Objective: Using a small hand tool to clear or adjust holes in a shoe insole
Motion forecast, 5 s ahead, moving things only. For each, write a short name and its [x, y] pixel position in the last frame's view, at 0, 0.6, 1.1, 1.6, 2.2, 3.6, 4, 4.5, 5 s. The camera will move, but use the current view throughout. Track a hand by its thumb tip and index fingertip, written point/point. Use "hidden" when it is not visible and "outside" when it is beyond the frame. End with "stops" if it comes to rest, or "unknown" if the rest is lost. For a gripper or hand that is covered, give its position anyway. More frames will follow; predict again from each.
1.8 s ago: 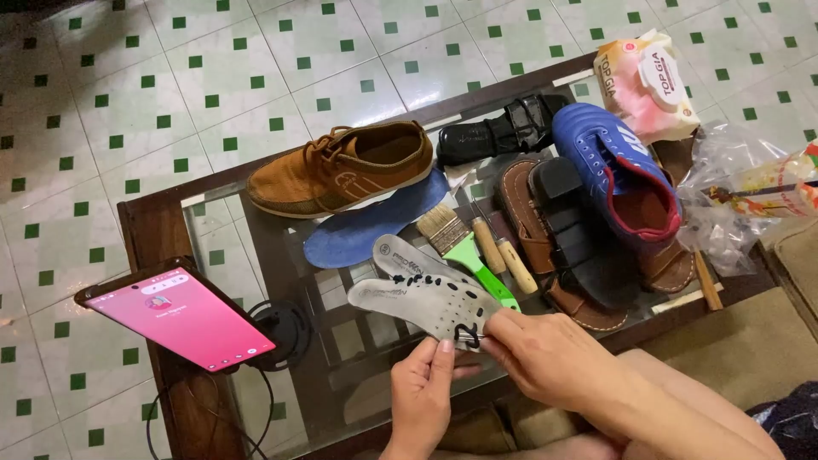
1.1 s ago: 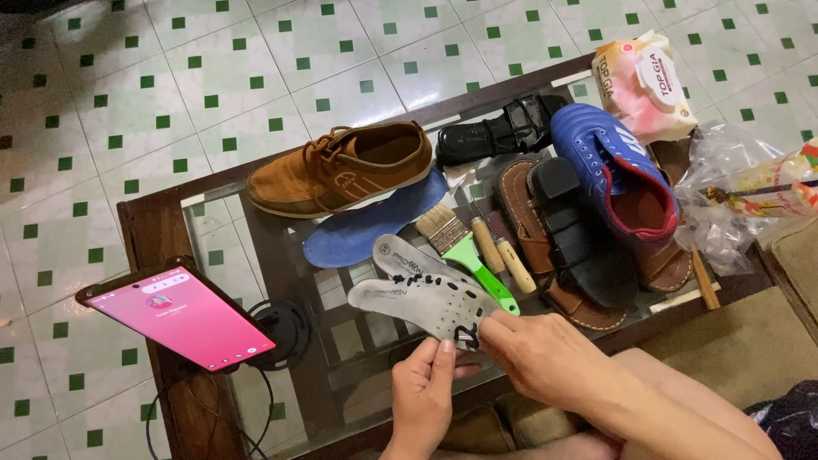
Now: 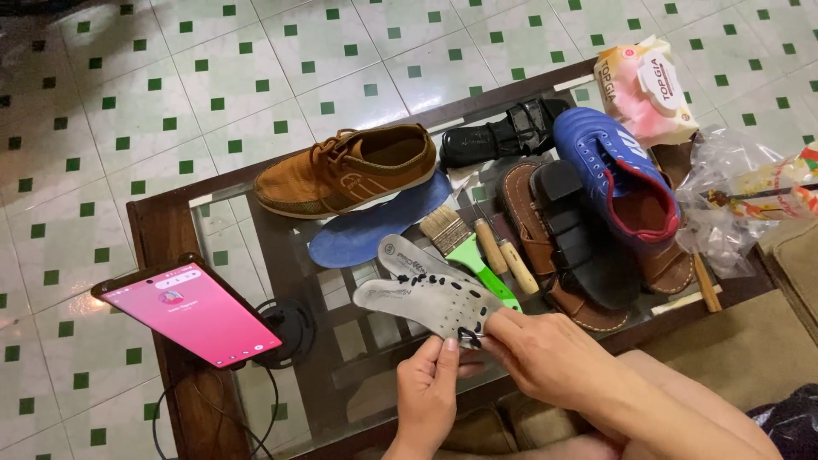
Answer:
grey perforated insole: [431, 305] [430, 306] [431, 302] [440, 314] [462, 329] [454, 355] [455, 352] [451, 340] [449, 341]
pale insole with black stitching: [419, 266] [419, 266] [419, 266] [421, 284] hidden [444, 410] stops
metal tweezers: hidden hidden [485, 328] [501, 322] hidden [472, 328] [473, 322] [469, 312] [467, 316]
black lace: [468, 337] [468, 337] [463, 334] [475, 310] [492, 346] [444, 327] [454, 319] [443, 297] [447, 299]
left hand: [452, 340]/[472, 355] [454, 343]/[472, 357] [450, 338]/[471, 340] [440, 355]/[426, 364] [459, 366]/[442, 329] [434, 327]/[443, 307] [437, 321]/[443, 308] [421, 318]/[437, 305] [422, 321]/[445, 305]
right hand: [485, 343]/[502, 342] [484, 342]/[504, 343] [490, 339]/[504, 330] [534, 321]/[505, 308] [559, 309]/[507, 322] [511, 341]/[486, 317] [522, 335]/[483, 306] [492, 339]/[478, 302] [480, 337]/[465, 299]

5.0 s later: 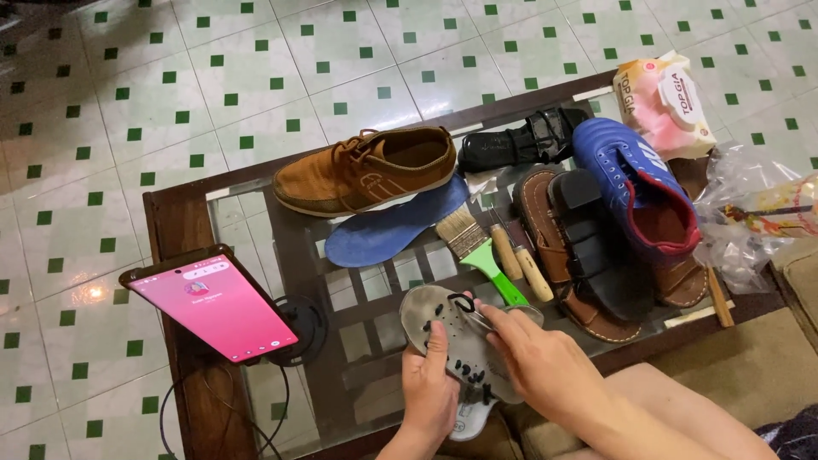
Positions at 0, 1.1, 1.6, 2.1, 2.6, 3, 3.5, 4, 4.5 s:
right hand: [494, 342]/[479, 303] [499, 341]/[483, 311] [497, 336]/[483, 306] [499, 338]/[487, 309] [500, 339]/[487, 313] [500, 338]/[495, 322] [498, 337]/[497, 324] [501, 338]/[496, 324] [510, 339]/[501, 334]

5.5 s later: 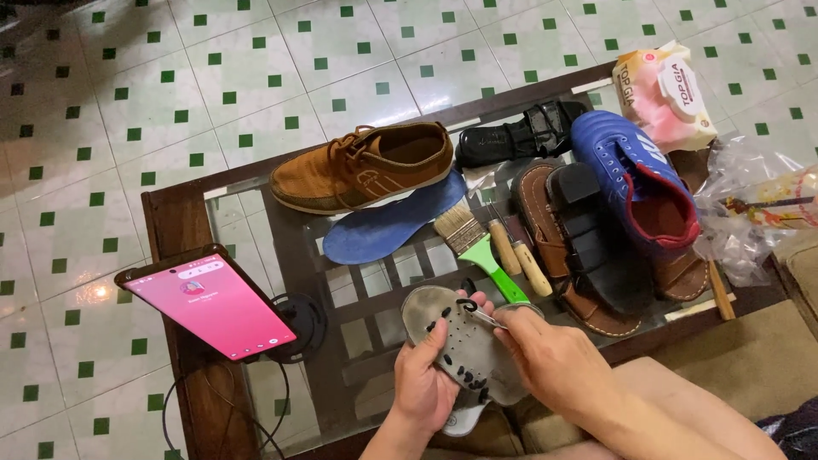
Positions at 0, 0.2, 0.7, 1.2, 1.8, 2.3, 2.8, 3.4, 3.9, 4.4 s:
right hand: [500, 338]/[492, 312] [501, 336]/[496, 318] [500, 338]/[503, 327] stops

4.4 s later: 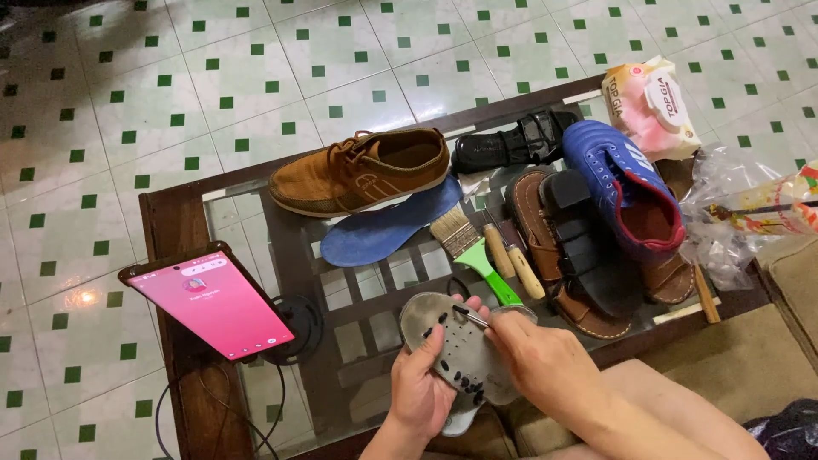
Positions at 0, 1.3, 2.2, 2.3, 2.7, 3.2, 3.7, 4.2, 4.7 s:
grey perforated insole: [460, 350] [458, 349] [460, 350] [460, 351] [458, 349] [461, 351] [460, 356] [437, 368] [431, 375]
metal tweezers: [477, 319] [476, 318] [477, 319] [477, 320] [477, 319] [478, 324] [495, 327] [489, 345] [470, 361]
black lace: [460, 308] [458, 308] [459, 310] [459, 310] [457, 283] [459, 286] [464, 289] [464, 306] [463, 324]
left hand: [437, 326]/[458, 300] [435, 325]/[458, 299] [437, 324]/[461, 300] [438, 327]/[461, 302] [434, 322]/[459, 298] [438, 324]/[468, 306] [442, 325]/[474, 324] [432, 351]/[446, 338] [430, 357]/[436, 343]
right hand: [492, 339]/[496, 330] [493, 338]/[505, 338] [492, 337]/[505, 340] [492, 339]/[505, 340] [493, 340]/[503, 335] [495, 339]/[506, 337] [510, 341]/[508, 334] [505, 361]/[516, 355] [494, 375]/[501, 368]

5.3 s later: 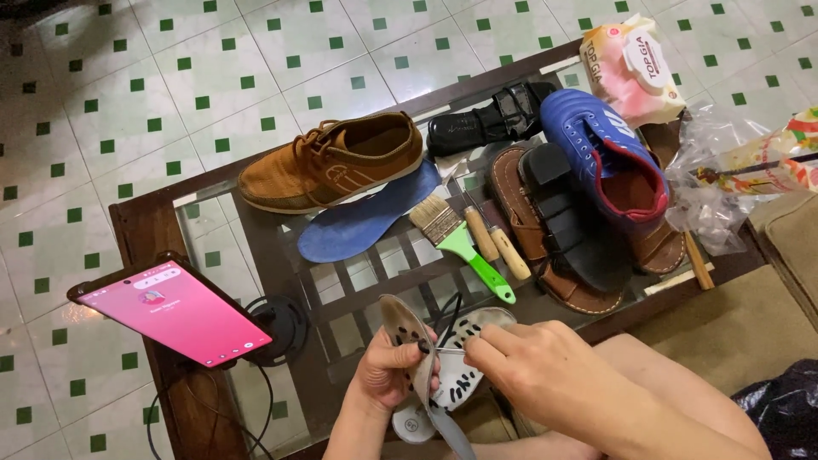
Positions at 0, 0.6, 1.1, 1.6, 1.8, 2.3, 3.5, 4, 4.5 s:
grey perforated insole: [421, 368] [394, 363] [384, 361] [381, 355] [382, 355] [383, 355] [404, 354] [400, 359] [408, 355]
metal tweezers: [449, 350] [439, 349] [432, 349] [432, 333] hidden hidden [443, 327] [445, 346] [468, 335]
black lace: [449, 313] [430, 298] [419, 297] [417, 293] [417, 293] [419, 293] [420, 299] [437, 319] [443, 320]
left hand: [420, 351]/[434, 341] [385, 335]/[400, 324] [378, 339]/[384, 330] [372, 332]/[378, 321] [375, 330]/[380, 317] [376, 329]/[380, 316] [401, 333]/[407, 327] [399, 332]/[413, 335] [402, 325]/[406, 319]
right hand: [502, 358]/[494, 365] [491, 341]/[502, 334] [477, 350]/[469, 352] [477, 336]/[458, 330] [465, 344]/[454, 340] [466, 345]/[446, 332] [483, 328]/[476, 329] [484, 349]/[490, 350] [512, 344]/[510, 344]

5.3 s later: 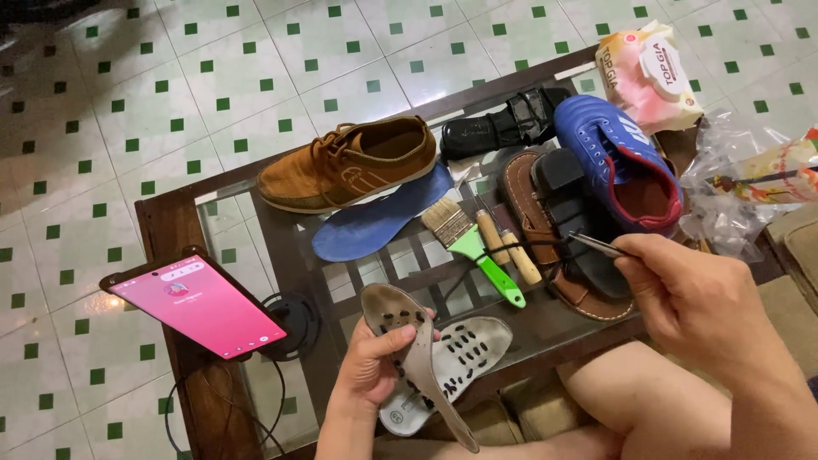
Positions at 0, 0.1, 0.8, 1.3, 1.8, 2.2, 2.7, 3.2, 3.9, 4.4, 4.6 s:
grey perforated insole: [413, 354] [415, 354] [416, 357] [404, 388] [403, 393] [401, 393] [412, 389] [411, 348] stops
metal tweezers: [598, 245] [582, 253] [475, 309] [459, 352] [434, 368] [433, 368] [437, 368] [466, 310] [436, 324] [430, 323] [427, 327]
black lace: [492, 252] [493, 268] [451, 301] [431, 365] [412, 372] [410, 371] [425, 376] [409, 326] [410, 312] stops
left hand: [415, 332]/[419, 315] [414, 329]/[421, 315] [417, 328]/[420, 322] [421, 326]/[428, 332] [421, 330]/[426, 339] [424, 327]/[427, 338] [414, 317]/[416, 340] [392, 301]/[408, 297] [404, 317]/[403, 298] stops
right hand: [626, 266]/[618, 246] [609, 274]/[600, 257] [536, 322]/[512, 315] [478, 355]/[496, 358] [458, 367]/[472, 374] [456, 368]/[470, 375] [455, 369]/[468, 379] [487, 321]/[491, 316] [482, 322]/[461, 313] [465, 322]/[457, 316] [461, 327]/[456, 322]

